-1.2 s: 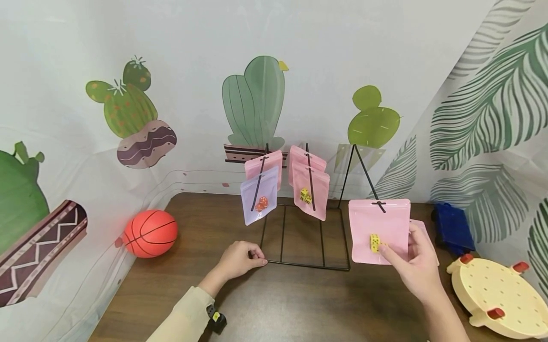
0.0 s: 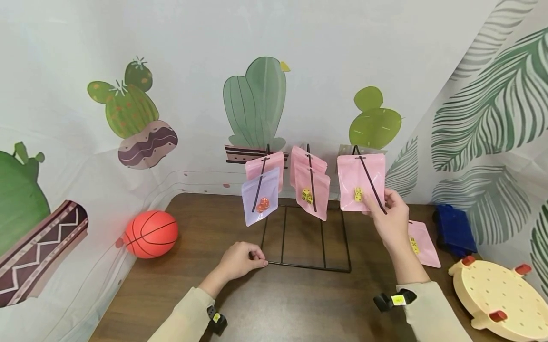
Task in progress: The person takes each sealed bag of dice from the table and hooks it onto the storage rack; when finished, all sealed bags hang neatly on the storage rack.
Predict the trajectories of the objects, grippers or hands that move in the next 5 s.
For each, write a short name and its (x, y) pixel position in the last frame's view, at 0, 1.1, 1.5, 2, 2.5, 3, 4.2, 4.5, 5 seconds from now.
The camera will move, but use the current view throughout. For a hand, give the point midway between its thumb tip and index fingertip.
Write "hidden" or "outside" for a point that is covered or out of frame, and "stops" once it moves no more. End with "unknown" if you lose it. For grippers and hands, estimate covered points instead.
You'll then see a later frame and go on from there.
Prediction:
pink sealed bag of yellow dice: (420, 244) (415, 241) (413, 239) (406, 240) (401, 239) (400, 243) (393, 247) (392, 247) (389, 249)
right hand: (370, 195) (402, 222) (406, 232) (402, 235) (407, 236) (413, 240) (398, 248) (395, 248) (393, 247)

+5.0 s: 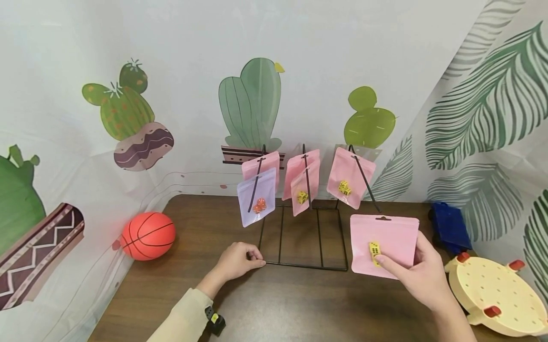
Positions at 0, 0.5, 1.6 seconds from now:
pink sealed bag of yellow dice: (384, 247) (378, 237) hidden

